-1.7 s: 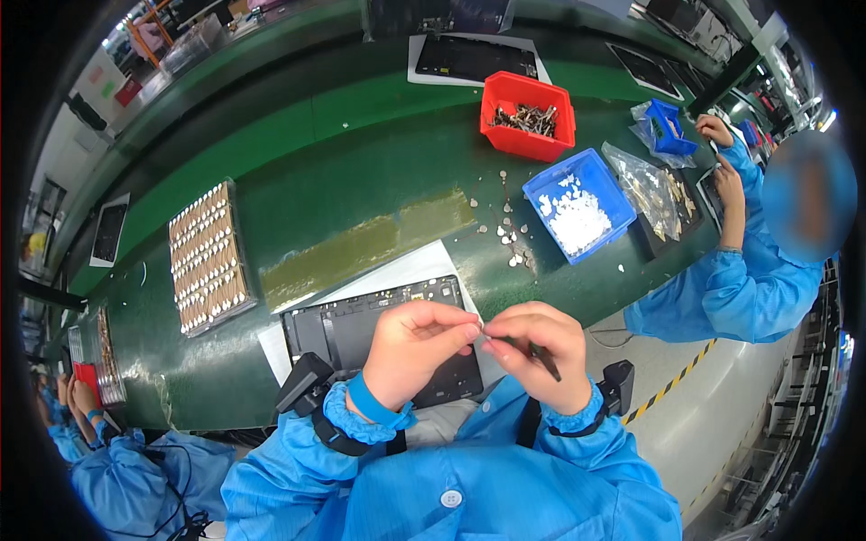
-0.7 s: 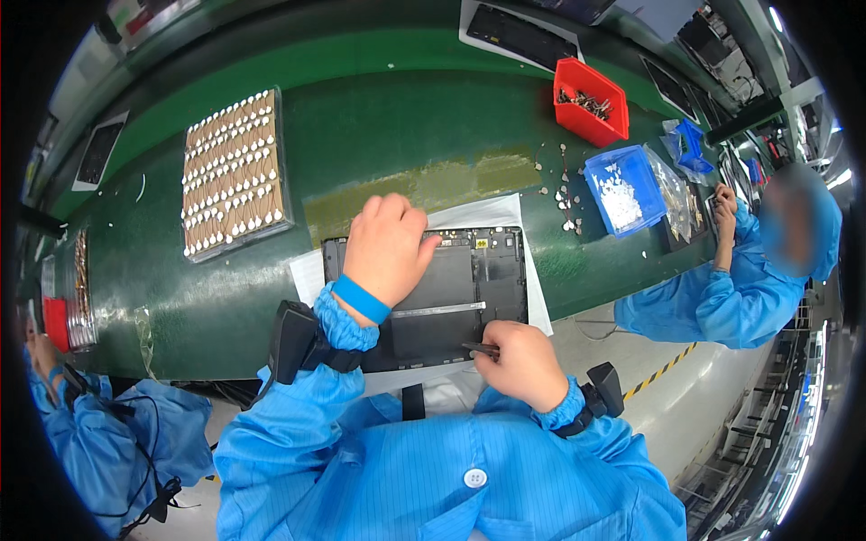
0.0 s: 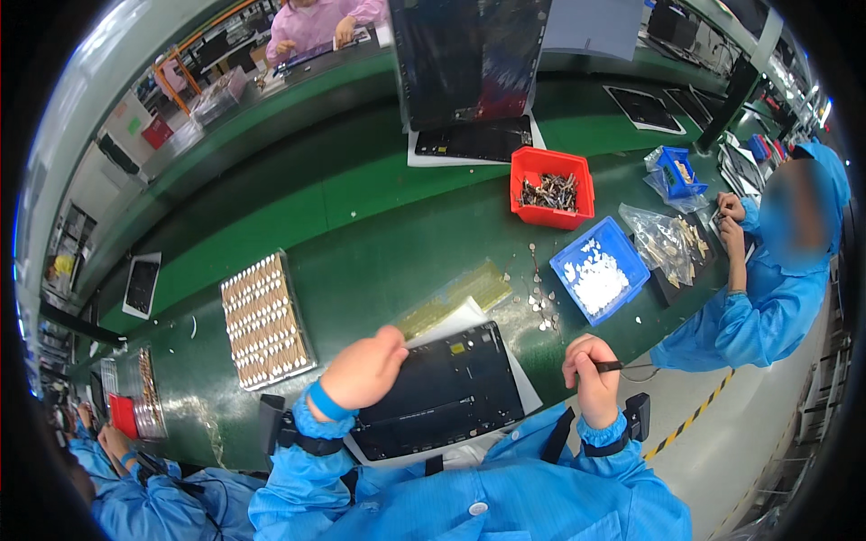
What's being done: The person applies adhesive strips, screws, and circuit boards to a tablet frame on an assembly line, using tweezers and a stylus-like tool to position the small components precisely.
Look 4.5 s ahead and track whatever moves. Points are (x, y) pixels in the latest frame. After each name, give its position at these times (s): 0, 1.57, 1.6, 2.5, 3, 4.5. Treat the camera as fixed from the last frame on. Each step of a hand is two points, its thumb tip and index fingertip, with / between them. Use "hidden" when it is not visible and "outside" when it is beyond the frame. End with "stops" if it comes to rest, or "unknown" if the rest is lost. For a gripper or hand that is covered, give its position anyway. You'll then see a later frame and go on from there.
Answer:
black tweezers: (606, 367) (528, 227) (528, 228) (653, 196) (550, 332) (499, 315)
black tablet frame on white foam sheet: (430, 392) (282, 193) stops
black tablet frame on white foam sheet: (474, 139) (454, 163) (453, 166) (379, 436) (445, 411) (433, 408)
left hand: (402, 353)/(395, 348) (359, 169)/(362, 171) (355, 166)/(359, 168) (276, 301)/(291, 269) (489, 341)/(490, 312) (449, 386)/(449, 341)
right hand: (576, 355)/(571, 364) (537, 237)/(536, 227) (537, 237)/(535, 228) (622, 195)/(624, 188) (517, 344)/(520, 340) (474, 320)/(483, 310)

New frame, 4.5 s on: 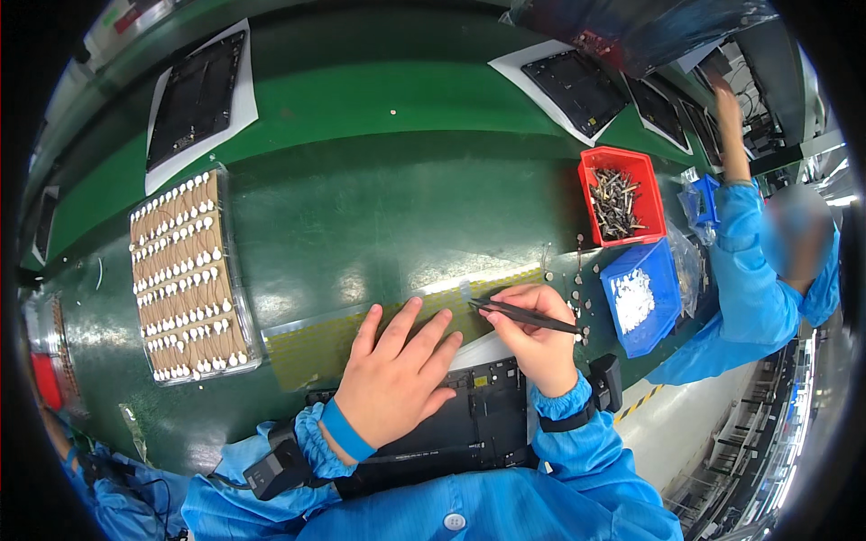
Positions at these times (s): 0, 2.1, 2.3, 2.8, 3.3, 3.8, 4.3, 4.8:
black tweezers: (528, 316) (509, 392) (512, 395) (574, 321) (603, 388) (572, 453) (560, 480) (623, 411)
small wired coin motor: hidden hidden hidden hidden (540, 386) (524, 430) (533, 432) (540, 422)
left hand: (444, 397)/(456, 342) (423, 398)/(438, 389) (423, 397)/(439, 387) (417, 390)/(437, 383) (481, 410)/(496, 388) (521, 447)/(520, 427) (526, 453)/(531, 433) (529, 441)/(537, 422)
right hand: (491, 316)/(506, 305) (476, 395)/(492, 384) (474, 396)/(491, 387) (566, 318)/(567, 307) (545, 381)/(553, 375) (530, 437)/(540, 432) (533, 444)/(546, 440) (610, 390)/(615, 385)

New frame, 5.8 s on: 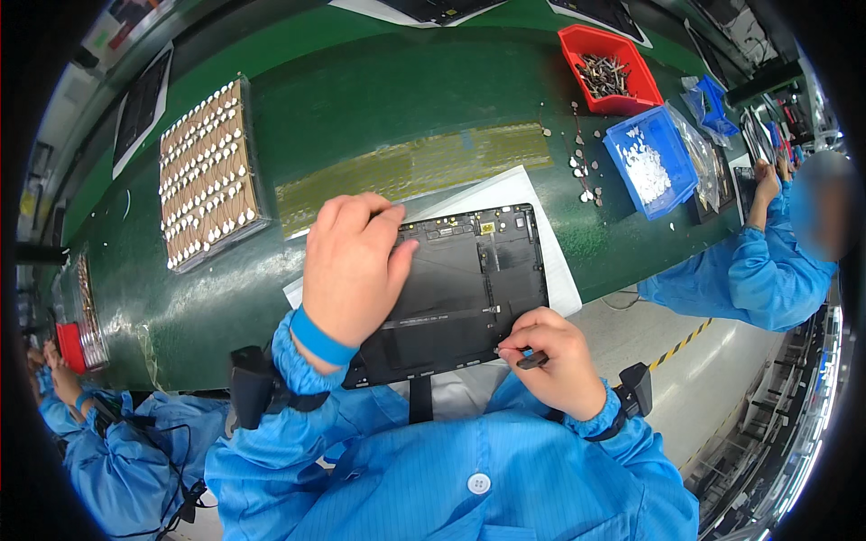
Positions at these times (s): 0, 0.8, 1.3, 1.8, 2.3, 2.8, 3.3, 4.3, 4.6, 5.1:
black tweezers: (532, 360) (566, 296) (564, 291) (622, 275) (582, 261) (606, 78) (571, 77) (688, 223) (648, 255) (563, 315)
black tablet frame on white foam sheet: (433, 295) (438, 304) (451, 311) (406, 128) (215, 42) (192, 51) stops
black tablet frame on white foam sheet: (433, 7) (433, 7) (433, 7) (433, 7) (433, 7) outside outside (422, 180) (421, 259) (424, 246)
small dark circuit strip: hidden hidden hidden hidden hidden hidden hidden (639, 215) (603, 239) (516, 306)
left hand: (408, 250)/(405, 213) (416, 259)/(385, 233) (423, 286)/(393, 276) (309, 103)/(304, 115) (185, 39)/(179, 47) (317, 17)/(297, 15) (302, 7)/(294, 9) (428, 273)/(415, 227) (477, 323)/(473, 295) (494, 317)/(509, 302)
right hand: (514, 358)/(510, 349) (550, 300)/(564, 286) (548, 293)/(551, 281) (598, 246)/(596, 247) (564, 234)/(568, 232) (629, 98)/(626, 87) (587, 89)/(587, 80) (643, 223)/(643, 198) (605, 250)/(603, 244) (514, 322)/(517, 312)

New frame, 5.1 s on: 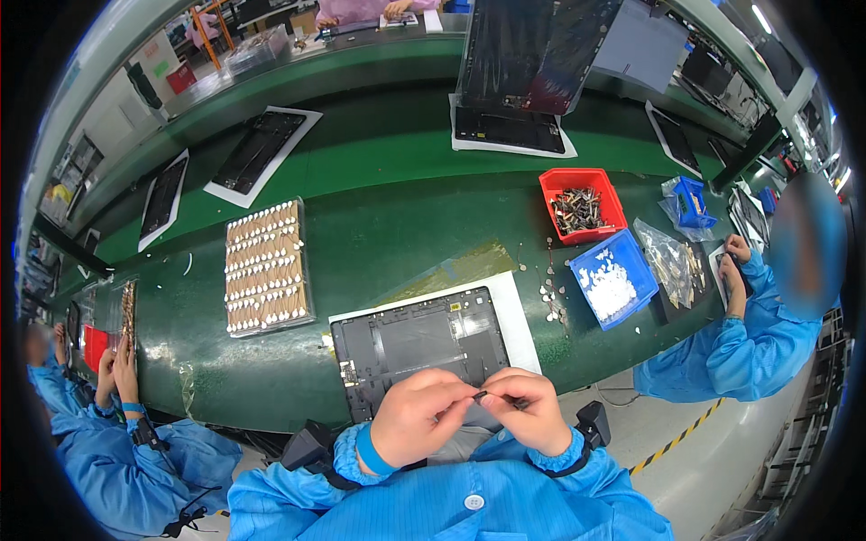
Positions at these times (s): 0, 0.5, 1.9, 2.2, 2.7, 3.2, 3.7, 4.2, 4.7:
black tweezers: (517, 403) (514, 321) (538, 263) (552, 314) (552, 364) (617, 336) (576, 375) (582, 387) (500, 394)
small wired coin motor: hidden hidden hidden (509, 317) (524, 339) (556, 350) (560, 351) (544, 368) (481, 391)
small dark circuit strip: (480, 395) (477, 317) hidden hidden hidden hidden hidden hidden hidden
left hand: (463, 401)/(472, 391) (464, 327)/(463, 316) (462, 313)/(476, 285) (496, 330)/(503, 312) (521, 362)/(522, 355) (543, 370)/(548, 358) (549, 370)/(553, 357) (538, 381)/(546, 372) (405, 314)/(404, 296)
right hand: (480, 407)/(482, 400) (485, 322)/(488, 317) (535, 272)/(538, 266) (521, 314)/(517, 304) (524, 355)/(532, 343) (592, 329)/(597, 323) (569, 357)/(575, 351) (555, 376)/(557, 361) (489, 396)/(488, 389)

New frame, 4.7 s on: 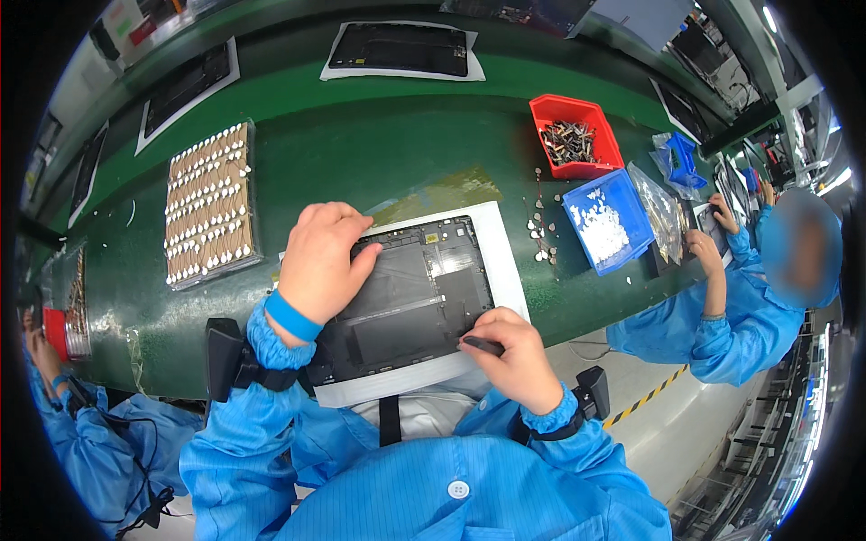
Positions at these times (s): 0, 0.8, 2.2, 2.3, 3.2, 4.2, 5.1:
black tweezers: (483, 345) (504, 310) (491, 222) (492, 221) (455, 252) (458, 261) (595, 265)
black tablet frame on white foam sheet: (396, 300) (383, 311) (383, 311) (383, 311) (383, 311) (383, 311) (427, 334)
left hand: (371, 248)/(371, 226) (364, 259)/(361, 249) (396, 284)/(402, 236) (396, 283)/(402, 235) (373, 269)/(386, 254) (356, 278)/(351, 257) (359, 292)/(336, 287)
right hand: (471, 347)/(469, 338) (475, 310)/(484, 309) (459, 232)/(467, 218) (461, 232)/(470, 217) (431, 263)/(440, 247) (420, 267)/(433, 255) (582, 259)/(580, 247)

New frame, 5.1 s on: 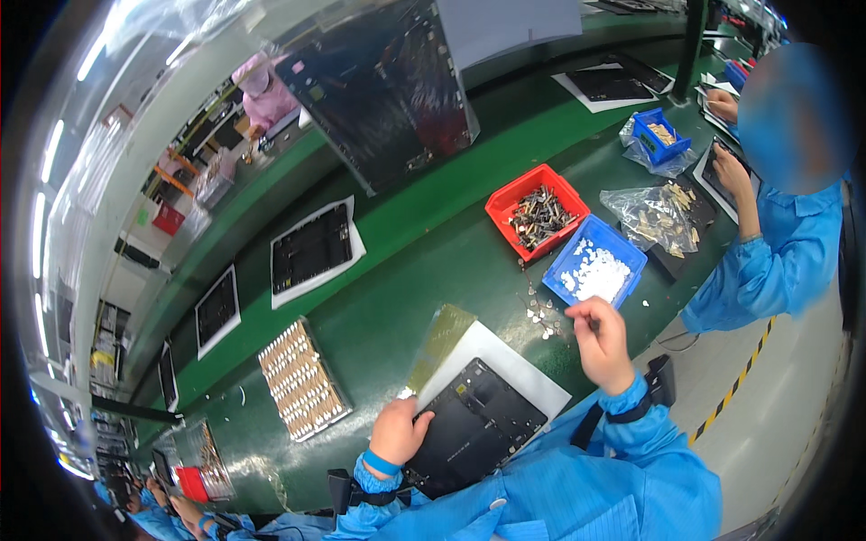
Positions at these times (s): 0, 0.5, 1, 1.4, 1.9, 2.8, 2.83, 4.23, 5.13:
black tweezers: (593, 325) (510, 211) (525, 209) (574, 172) (647, 212) (587, 340) (578, 347) (510, 348) (550, 325)
black tablet frame on white foam sheet: (471, 430) (379, 249) (377, 209) stops
black tablet frame on white foam sheet: (311, 250) (311, 250) (311, 250) (299, 258) (267, 243) (469, 438) (467, 437) (456, 423) (456, 423)
small dark circuit strip: hidden hidden hidden (553, 166) (597, 195) (546, 345) (539, 357) hidden hidden
left hand: (425, 409)/(409, 411) (332, 253)/(341, 256) (301, 240)/(293, 234) (275, 296)/(266, 305) (231, 265)/(222, 260) (512, 384)/(531, 375) (507, 377)/(523, 367) (449, 380)/(436, 339) (495, 363)/(497, 347)
right hand: (579, 325)/(573, 317) (530, 213)/(530, 213) (536, 216)/(537, 206) (562, 175)/(559, 168) (607, 208)/(609, 196) (553, 354)/(553, 348) (547, 358)/(548, 351) (512, 356)/(521, 353) (546, 330)/(546, 322)

